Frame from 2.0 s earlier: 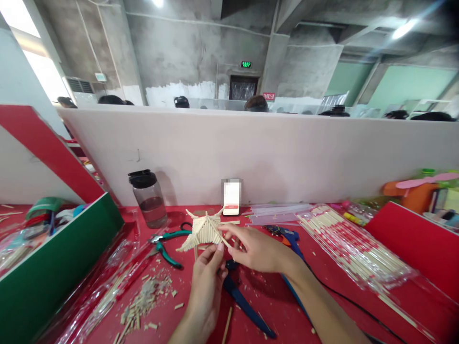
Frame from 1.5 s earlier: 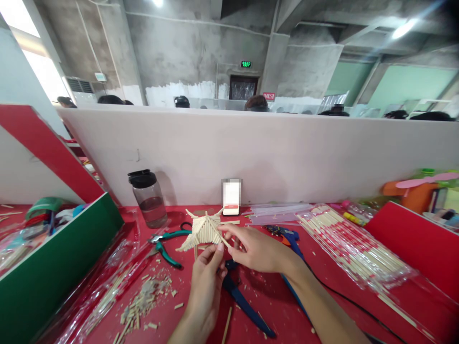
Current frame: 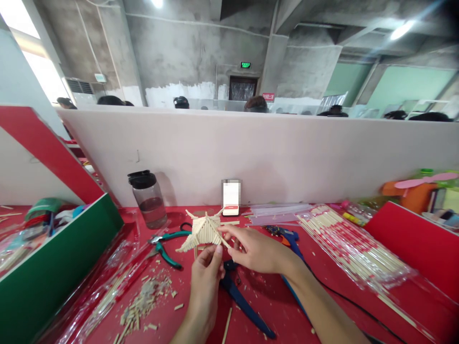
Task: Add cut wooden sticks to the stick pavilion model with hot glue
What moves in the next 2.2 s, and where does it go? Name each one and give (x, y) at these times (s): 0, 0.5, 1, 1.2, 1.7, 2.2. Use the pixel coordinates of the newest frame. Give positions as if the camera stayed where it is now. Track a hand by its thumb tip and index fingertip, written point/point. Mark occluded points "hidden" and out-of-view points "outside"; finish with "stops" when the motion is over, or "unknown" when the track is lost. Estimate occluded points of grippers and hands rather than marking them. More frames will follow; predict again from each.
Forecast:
left hand: (224, 246)/(223, 250) (222, 246)/(223, 251) (223, 251)/(223, 271) (231, 260)/(231, 281) (235, 254)/(234, 266) (142, 291)/(153, 293)
right hand: (230, 251)/(216, 233) (230, 251)/(216, 232) (227, 240)/(220, 224) (227, 240)/(221, 223) (227, 244)/(219, 236) (232, 237)/(225, 234)

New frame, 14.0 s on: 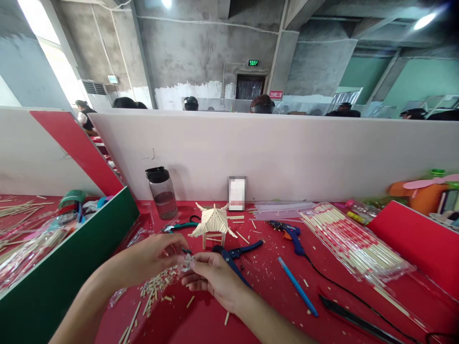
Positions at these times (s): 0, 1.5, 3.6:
right hand: (189, 261)/(187, 269) (189, 261)/(188, 274) (184, 271)/(182, 274)

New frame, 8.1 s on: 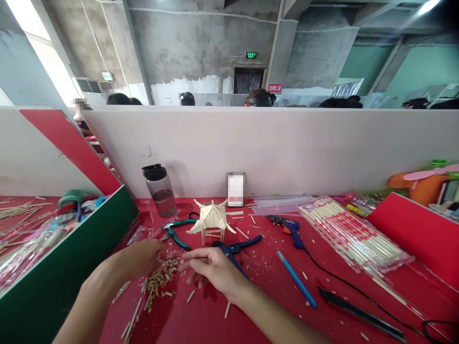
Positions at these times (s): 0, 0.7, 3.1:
right hand: (186, 262)/(181, 259) (190, 256)/(187, 265) (182, 327)/(170, 332)

